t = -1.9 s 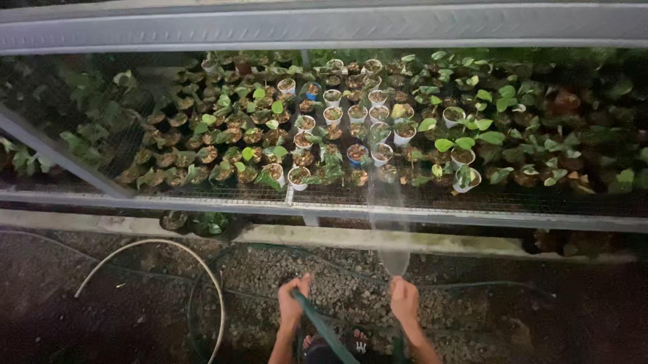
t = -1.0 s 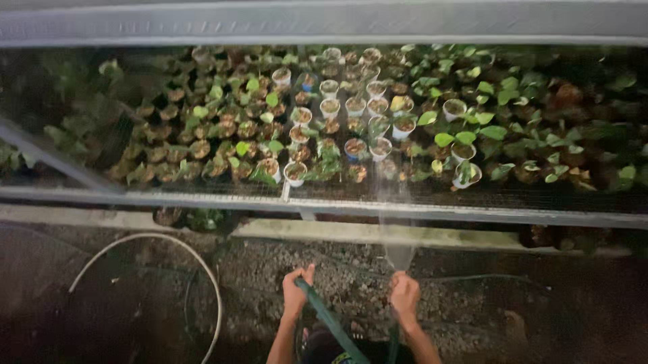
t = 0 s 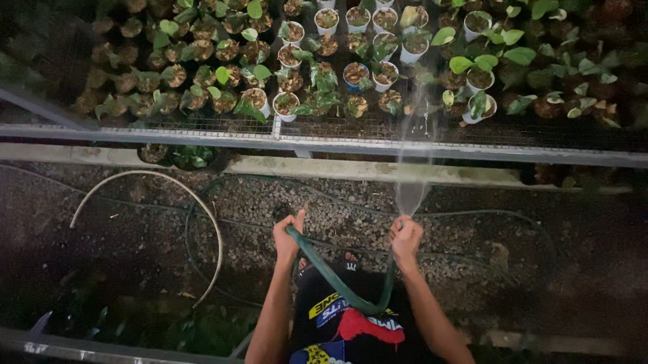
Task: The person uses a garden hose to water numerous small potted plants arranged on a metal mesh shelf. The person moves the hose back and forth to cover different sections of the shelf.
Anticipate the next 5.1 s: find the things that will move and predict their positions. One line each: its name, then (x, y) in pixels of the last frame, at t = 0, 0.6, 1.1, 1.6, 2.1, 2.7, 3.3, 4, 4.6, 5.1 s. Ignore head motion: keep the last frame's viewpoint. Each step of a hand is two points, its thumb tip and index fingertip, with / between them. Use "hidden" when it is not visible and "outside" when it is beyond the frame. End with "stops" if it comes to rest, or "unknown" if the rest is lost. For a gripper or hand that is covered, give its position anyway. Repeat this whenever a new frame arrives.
green garden hose: (344, 291) (340, 292) (331, 289) (328, 289) (330, 291) (332, 293) (339, 294) (344, 297) (345, 287) (350, 286)
left hand: (303, 205)/(295, 226) (304, 209)/(296, 232) (300, 211)/(290, 234) (300, 213)/(291, 234) (301, 214)/(292, 236) (304, 214)/(296, 238) (313, 218)/(305, 232) (332, 217)/(317, 234) (329, 210)/(316, 229) (333, 208)/(318, 226)
right hand: (405, 212)/(396, 220) (405, 213)/(398, 226) (402, 214)/(398, 226) (396, 217)/(390, 230) (383, 216)/(380, 231) (379, 219)/(378, 235) (405, 221)/(397, 234) (392, 224)/(387, 239) (392, 215)/(385, 229) (412, 216)/(404, 228)

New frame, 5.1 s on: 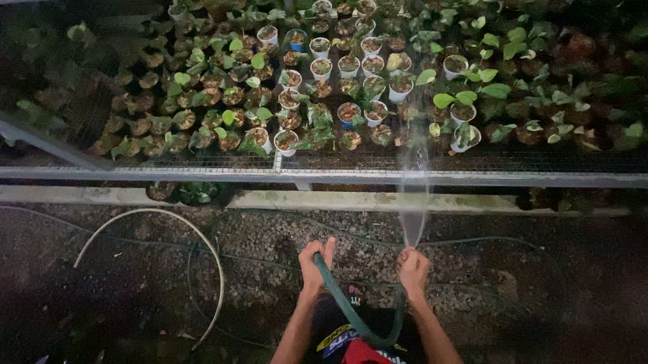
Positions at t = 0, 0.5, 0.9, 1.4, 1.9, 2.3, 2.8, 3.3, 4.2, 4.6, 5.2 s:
green garden hose: (351, 315) (350, 316) (349, 319) (347, 321) (346, 324) (342, 318) (337, 304) (338, 312) stops
right hand: (409, 243)/(402, 255) (406, 243)/(397, 255) (399, 246)/(391, 258) (399, 246)/(391, 260) (390, 250)/(386, 266) (389, 252)/(384, 266) (391, 248)/(383, 263) (392, 252)/(389, 267) (403, 259)/(395, 271) (396, 252)/(389, 270) (367, 255)/(369, 276)

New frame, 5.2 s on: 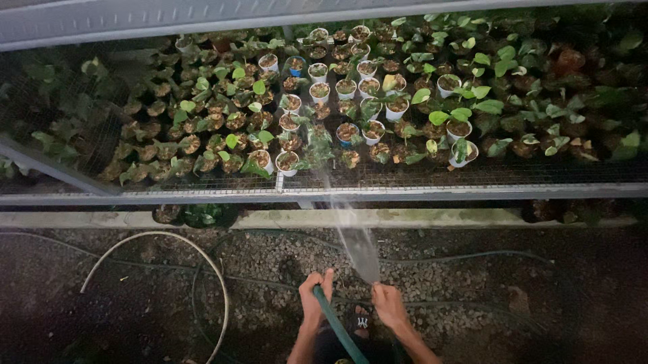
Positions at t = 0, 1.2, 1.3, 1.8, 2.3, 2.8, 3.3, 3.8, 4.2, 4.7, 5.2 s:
green garden hose: (342, 335) (345, 330) (344, 329) (345, 331) (352, 334) (347, 337) (348, 330) (332, 314) (341, 309) (340, 308) (332, 306)
left hand: (330, 267)/(318, 287) (338, 264)/(323, 284) (338, 263)/(323, 283) (336, 267)/(323, 286) (343, 266)/(328, 285) (336, 271)/(321, 290) (340, 266)/(327, 285) (329, 260)/(312, 281) (338, 258)/(325, 276) (337, 254)/(322, 272) (331, 254)/(317, 274)
right hand: (370, 273)/(374, 295) (405, 272)/(401, 291) (396, 273)/(390, 289) (396, 272)/(393, 294) (411, 282)/(404, 296) (397, 287)/(395, 302) (415, 282)/(408, 297) (392, 261)/(391, 285) (431, 277)/(429, 291) (418, 271)/(414, 275) (379, 263)/(380, 280)

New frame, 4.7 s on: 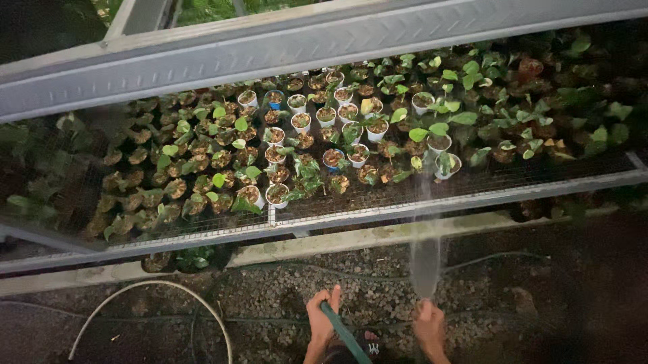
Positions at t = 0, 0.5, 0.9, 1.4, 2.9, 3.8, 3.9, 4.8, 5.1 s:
green garden hose: (348, 340) (340, 339) (343, 336) (344, 338) (340, 339) (341, 339) (342, 340) (354, 352) (346, 343)
right hand: (421, 289)/(418, 294) (382, 286)/(385, 304) (394, 283)/(394, 302) (382, 291)/(387, 310) (395, 287)/(395, 306) (386, 289)/(386, 304) (386, 291)/(385, 306) (396, 282)/(396, 302) (384, 282)/(388, 304)

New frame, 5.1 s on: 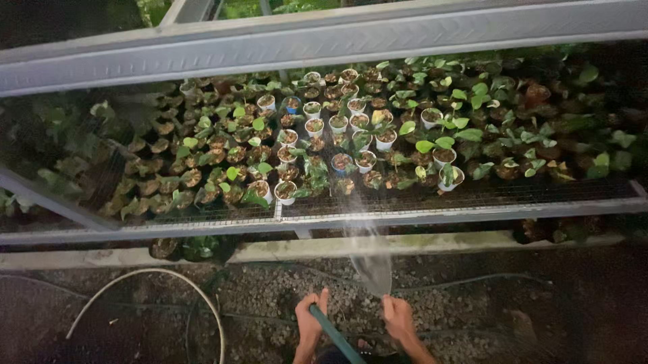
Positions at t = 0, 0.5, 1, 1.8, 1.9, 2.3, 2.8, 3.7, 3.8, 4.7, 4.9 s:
green garden hose: (339, 340) (340, 340) (323, 338) (325, 353) (322, 356) outside outside (297, 353) (298, 349) (301, 344) (307, 354)
left hand: (327, 285)/(316, 306) (329, 283)/(316, 302) (309, 283)/(300, 304) (315, 294)/(304, 316) (308, 298)/(300, 317) (295, 309)/(288, 332) (292, 295)/(286, 316) (295, 288)/(282, 306) (296, 289)/(285, 307) (297, 296)/(286, 313) (298, 301)/(288, 315)
right hand: (381, 283)/(383, 305) (412, 283)/(404, 294) (384, 278)/(385, 294) (391, 290)/(390, 307) (386, 289)/(384, 306) (373, 291)/(375, 309) (366, 294)/(357, 299) (358, 292)/(357, 308) (358, 289)/(359, 305) (363, 280)/(359, 292) (368, 288)/(368, 306)

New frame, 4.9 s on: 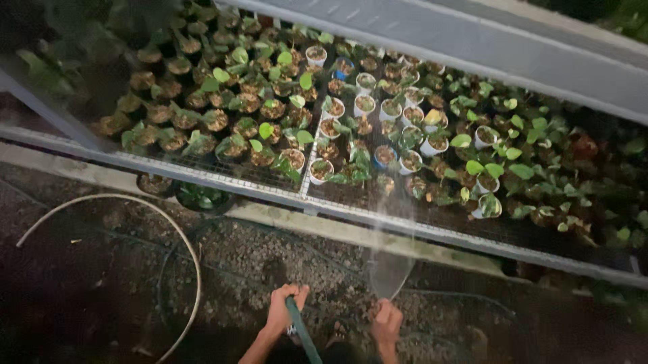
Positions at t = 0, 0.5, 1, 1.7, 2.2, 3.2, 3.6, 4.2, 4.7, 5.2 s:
green garden hose: (307, 342) outside outside outside outside outside outside outside stops
left hand: (305, 284)/(293, 297) (306, 294)/(290, 309) (306, 304)/(291, 320) (300, 303)/(288, 319) (294, 303)/(278, 318) (305, 306)/(285, 317) (304, 307)/(288, 320) stops
right hand: (382, 292)/(377, 310) (372, 302)/(368, 317) (369, 313)/(367, 329) (372, 322)/(364, 339) (379, 331)/(370, 344) (404, 358)/outside (405, 361)/outside (398, 358)/outside (397, 362)/outside (386, 355)/outside

